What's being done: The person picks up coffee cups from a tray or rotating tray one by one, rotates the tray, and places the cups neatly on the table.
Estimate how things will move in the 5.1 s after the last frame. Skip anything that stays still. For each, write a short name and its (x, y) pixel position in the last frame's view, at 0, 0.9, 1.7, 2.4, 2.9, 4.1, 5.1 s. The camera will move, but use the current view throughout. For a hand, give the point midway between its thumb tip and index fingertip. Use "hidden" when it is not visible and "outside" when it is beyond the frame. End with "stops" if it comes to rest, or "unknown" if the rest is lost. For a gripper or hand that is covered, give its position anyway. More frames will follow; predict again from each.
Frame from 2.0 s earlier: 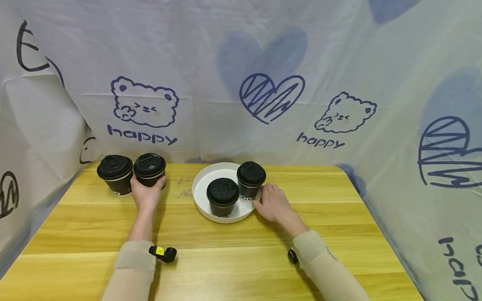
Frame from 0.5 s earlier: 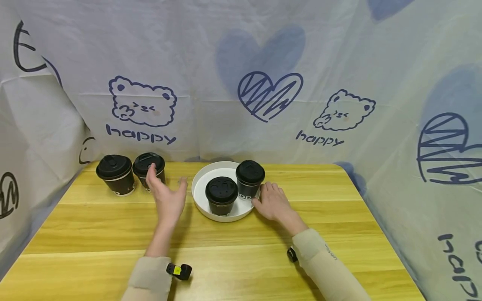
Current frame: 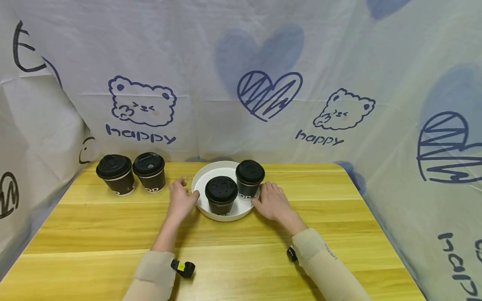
right hand: (256, 191) (260, 186) (257, 184) (256, 186) (256, 186) (255, 182) (256, 181)

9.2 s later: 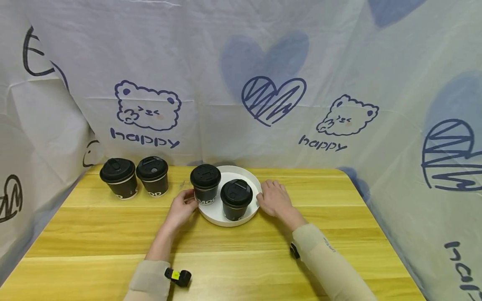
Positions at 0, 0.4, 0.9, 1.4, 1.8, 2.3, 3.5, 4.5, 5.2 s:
black lidded coffee cup: (206, 183) (206, 183) (206, 183) (206, 183) (206, 183) (206, 181) (193, 178) (164, 188) (139, 195)
left hand: (197, 193) (195, 191) (202, 183) (206, 181) (207, 181) (206, 180) (194, 177) (166, 186) (143, 192)

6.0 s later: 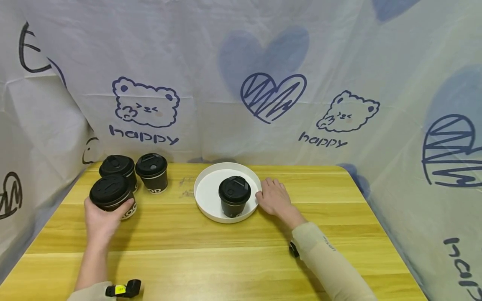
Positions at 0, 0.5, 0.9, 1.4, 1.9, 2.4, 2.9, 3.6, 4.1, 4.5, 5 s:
black lidded coffee cup: (113, 196) (104, 200) stops
left hand: (119, 194) (109, 197) (109, 199) (108, 198) (98, 189) (111, 173) (152, 165) (192, 183) (198, 191) stops

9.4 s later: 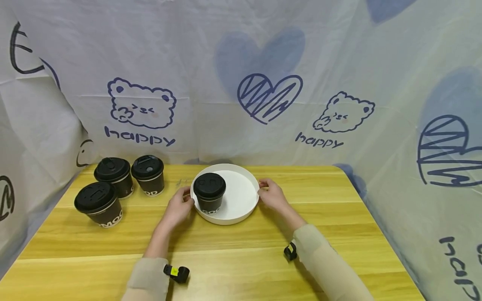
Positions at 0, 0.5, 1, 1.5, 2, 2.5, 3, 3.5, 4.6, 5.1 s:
black lidded coffee cup: (209, 192) (209, 192) (209, 192) (209, 192) (209, 192) (209, 192) (209, 192) (209, 192) (209, 192) (201, 182)
left hand: (193, 191) (193, 188) (193, 192) (193, 192) (192, 189) (193, 189) (193, 189) (193, 188) (193, 187) (202, 181)

